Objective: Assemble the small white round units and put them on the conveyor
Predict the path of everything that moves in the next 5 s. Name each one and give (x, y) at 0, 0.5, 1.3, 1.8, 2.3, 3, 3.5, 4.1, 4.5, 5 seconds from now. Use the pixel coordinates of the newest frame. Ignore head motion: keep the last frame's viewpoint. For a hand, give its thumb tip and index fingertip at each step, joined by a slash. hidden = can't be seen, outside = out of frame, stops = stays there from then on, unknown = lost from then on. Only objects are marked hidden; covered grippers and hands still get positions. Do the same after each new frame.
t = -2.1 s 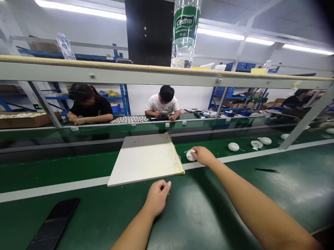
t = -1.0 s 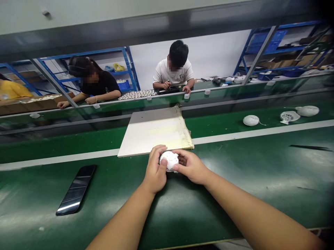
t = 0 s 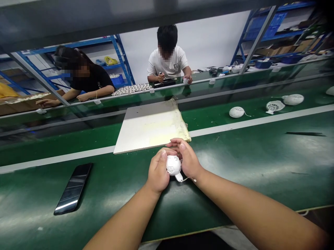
white round unit with wire: (173, 165) (168, 163) (173, 167) (172, 160) (181, 167) (178, 167) (181, 169) (177, 164) (179, 168) (178, 168)
left hand: (166, 151)/(177, 156) (158, 148)/(171, 153) (166, 153)/(178, 159) (171, 154)/(179, 152) (190, 176)/(187, 155) (189, 176)/(185, 158) (190, 174)/(187, 158) (188, 173)/(183, 155) (191, 177)/(185, 156) (190, 172)/(180, 157)
right hand: (181, 144)/(172, 143) (174, 149)/(168, 144) (174, 149)/(172, 142) (173, 178)/(169, 145) (180, 145)/(171, 143) (180, 147)/(169, 141) (177, 149)/(168, 149) (179, 141)/(169, 149) (173, 152)/(166, 153) (170, 150)/(165, 152)

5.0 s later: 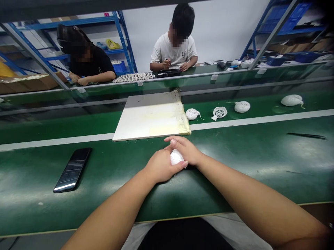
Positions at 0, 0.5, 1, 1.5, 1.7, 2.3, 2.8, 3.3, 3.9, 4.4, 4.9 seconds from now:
white round unit with wire: (176, 158) (111, 111) (77, 117) stops
white round unit with wire: (192, 114) (192, 114) (194, 113) (181, 124) (173, 133) (171, 151) (175, 157) (177, 148) (179, 159) (173, 147) (118, 134)
left hand: (187, 163)/(179, 149) (110, 113)/(107, 116) (186, 118)/(187, 108) (177, 112)/(180, 124) (168, 127)/(170, 123) (163, 133)/(175, 141) (171, 141)/(181, 150) (184, 151)/(182, 144) (191, 168)/(190, 149) (181, 150)/(176, 136) (118, 110)/(112, 110)
right hand: (169, 141)/(164, 142) (181, 128)/(178, 132) (184, 123)/(181, 132) (176, 134)/(183, 114) (170, 142)/(176, 121) (186, 131)/(175, 126) (182, 135)/(171, 133) (187, 161)/(178, 129) (178, 139)/(170, 132) (185, 128)/(178, 125) (186, 123)/(182, 127)

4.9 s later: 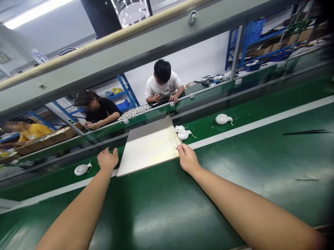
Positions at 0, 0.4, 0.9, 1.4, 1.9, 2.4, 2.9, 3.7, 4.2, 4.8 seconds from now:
white round unit with wire: (100, 180) (64, 180) stops
white perforated half shell: (180, 128) (180, 128) (180, 128) (186, 128) (252, 144) (254, 147) stops
white round unit with wire: (183, 135) (188, 133) (152, 160) (141, 174) (129, 194) (122, 195) (138, 178) (133, 187) (145, 190) (150, 185)
left hand: (120, 147)/(116, 147) (190, 138)/(184, 130) (152, 157)/(150, 153) (158, 166)/(157, 159) (165, 172)/(162, 156) (156, 173)/(162, 165) (157, 175)/(161, 162) (150, 168)/(162, 169) (162, 175)/(176, 176) (175, 189)/(171, 167)
right hand: (178, 147)/(176, 150) (182, 143)/(180, 151) (183, 138)/(183, 135) (191, 134)/(191, 131) (259, 153)/(256, 146) (159, 174)/(158, 166) (173, 155)/(166, 164) (162, 170)/(163, 162) (172, 161)/(165, 159) (178, 170)/(171, 151)

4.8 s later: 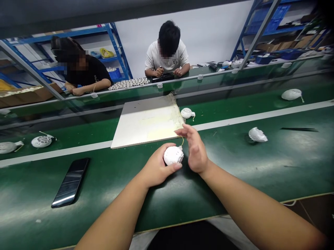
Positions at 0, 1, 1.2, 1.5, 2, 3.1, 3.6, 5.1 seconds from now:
white round unit with wire: (173, 156) (178, 161) (179, 162) (181, 164) (179, 156) (178, 159) (103, 130) (73, 137)
white round unit with wire: (186, 112) (186, 112) (186, 112) (186, 112) (186, 112) (186, 112) (186, 112) (164, 153)
left hand: (182, 164)/(176, 144) (189, 173)/(183, 149) (189, 177)/(184, 152) (191, 177)/(186, 156) (187, 170)/(177, 149) (187, 166)/(180, 155) (102, 120)/(101, 125) (154, 142)/(169, 145)
right hand: (194, 146)/(181, 126) (178, 139)/(169, 142) (174, 143)/(167, 143) (173, 147)/(168, 144) (199, 130)/(176, 132) (186, 131)/(181, 141) (181, 131)/(179, 137) (174, 143)/(169, 136)

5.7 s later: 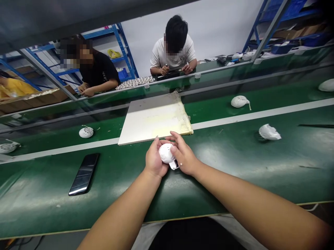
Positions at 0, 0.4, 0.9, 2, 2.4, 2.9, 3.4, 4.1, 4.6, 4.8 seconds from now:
white round unit with wire: (166, 153) (172, 153) (181, 158) (180, 152) (181, 160) (180, 157) (113, 125) (107, 119) stops
white round unit with wire: (239, 101) (239, 101) (239, 101) (239, 101) (239, 101) (239, 101) (239, 101) (207, 99) (184, 144) (185, 157)
left hand: (159, 136)/(168, 144) (163, 141)/(176, 144) (178, 150)/(185, 150) (186, 157)/(184, 145) (193, 172)/(191, 151) (194, 172)/(187, 146) (110, 118)/(109, 123) (194, 107)/(189, 104) (159, 136)/(164, 129) (163, 143)/(175, 142)
right hand: (170, 147)/(170, 133) (176, 149)/(172, 131) (186, 134)/(171, 136) (193, 156)/(178, 131) (181, 139)/(172, 136) (182, 134)/(174, 136) (182, 130)/(179, 135) (184, 130)/(181, 128) (171, 147)/(175, 126) (171, 149)/(171, 133)

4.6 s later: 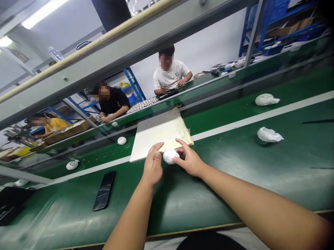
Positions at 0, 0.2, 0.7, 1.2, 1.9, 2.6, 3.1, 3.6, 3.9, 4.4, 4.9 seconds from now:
white round unit with wire: (170, 156) (165, 165) (166, 167) (170, 170) (165, 163) (175, 171) (167, 157) (121, 147) (109, 152) stops
white round unit with wire: (265, 99) (265, 99) (265, 99) (265, 99) (265, 99) (265, 99) (265, 99) (265, 99) (214, 117) (183, 131) (146, 171)
left hand: (159, 151)/(165, 144) (162, 156)/(174, 154) (165, 157)/(178, 160) (171, 166)/(185, 167) (177, 167)/(183, 156) (194, 184)/(191, 164) (174, 158)/(171, 150) (125, 145)/(119, 145) (163, 158)/(162, 151) (162, 155)/(165, 152) (151, 153)/(159, 162)
right hand: (173, 159)/(175, 140) (171, 161)/(172, 147) (179, 152)/(172, 147) (186, 150)/(171, 151) (182, 170)/(174, 145) (181, 154)/(173, 152) (184, 144)/(181, 142) (183, 141)/(183, 137) (204, 122)/(207, 111) (189, 126)/(188, 127) (164, 162)/(160, 167)

